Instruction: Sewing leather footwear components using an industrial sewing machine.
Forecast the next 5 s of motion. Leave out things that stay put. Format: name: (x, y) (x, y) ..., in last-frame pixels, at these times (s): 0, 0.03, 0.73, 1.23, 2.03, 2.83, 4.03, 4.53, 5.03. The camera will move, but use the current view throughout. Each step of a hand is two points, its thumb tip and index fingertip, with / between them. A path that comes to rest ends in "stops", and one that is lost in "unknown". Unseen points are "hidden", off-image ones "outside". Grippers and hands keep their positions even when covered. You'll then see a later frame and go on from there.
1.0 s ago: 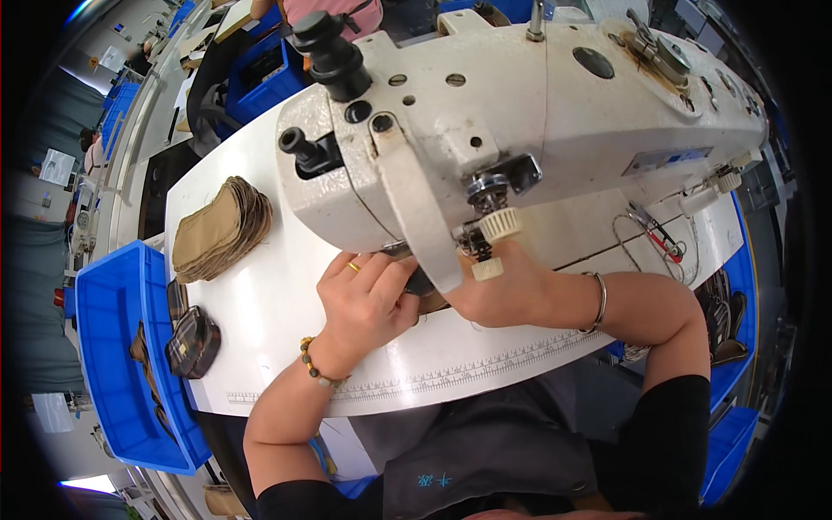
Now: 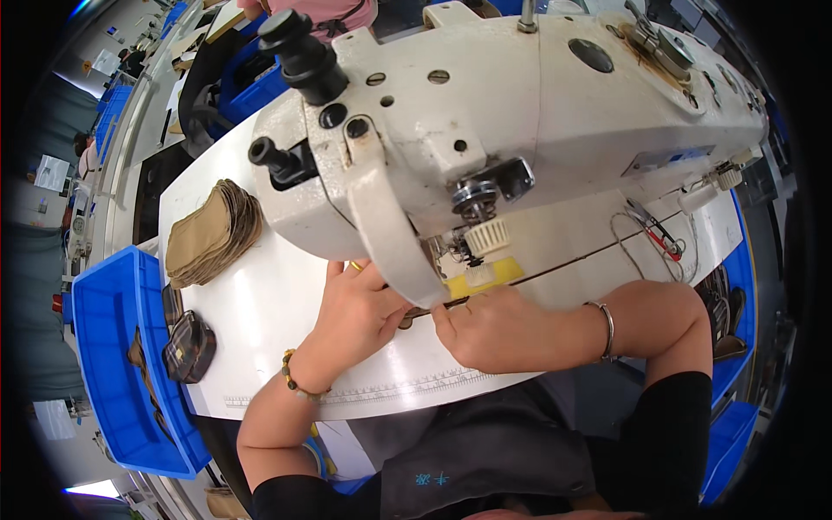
left hand: (414, 303)/(423, 287) (414, 303)/(425, 288) (411, 257)/(402, 245) (411, 248)/(401, 235) (393, 254)/(378, 221) (389, 268)/(400, 248) (397, 256)/(394, 235) (410, 265)/(403, 240) (411, 272)/(412, 244)
right hand: (464, 330)/(465, 319) (461, 330)/(461, 317) (451, 289)/(427, 261) (438, 276)/(430, 259) (436, 264)/(436, 257) (438, 268)/(425, 256) (460, 300)/(444, 280) (456, 301)/(424, 278) (455, 308)/(423, 279)

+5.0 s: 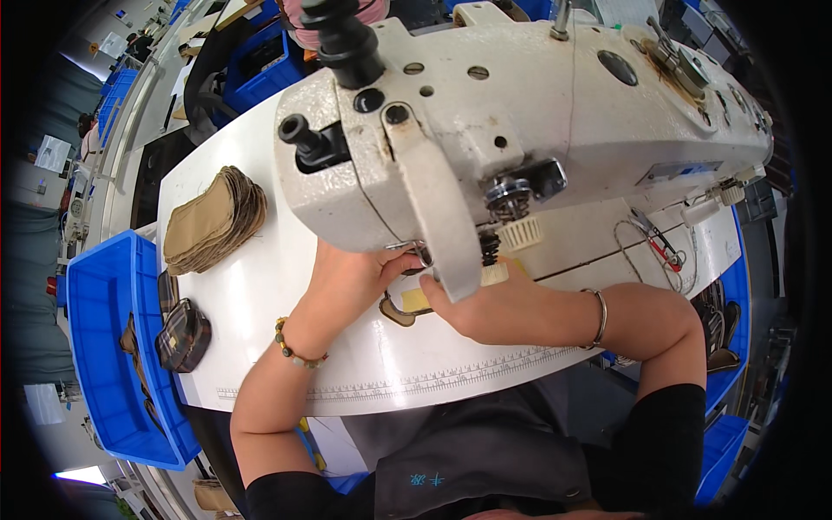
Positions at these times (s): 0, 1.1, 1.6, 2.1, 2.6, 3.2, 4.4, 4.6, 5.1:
dark plaid leather-trimmed piece: (410, 268) hidden (302, 254) (303, 276) (296, 269) (299, 263) (301, 251) (301, 255) (304, 269)
left hand: (415, 270)/(417, 241) (404, 241)/(395, 228) (404, 248)/(390, 241) (389, 240)/(381, 228) (400, 255)/(390, 237) (390, 276)/(412, 264) (385, 276)/(402, 259) (385, 266)/(409, 252) (396, 275)/(414, 257)
right hand: (457, 308)/(427, 277) (461, 293)/(467, 288) (449, 277)/(448, 269) (461, 294)/(463, 287) (449, 288)/(430, 267) (456, 302)/(447, 284) (444, 304)/(420, 262) (448, 301)/(426, 263) (449, 297)/(454, 292)

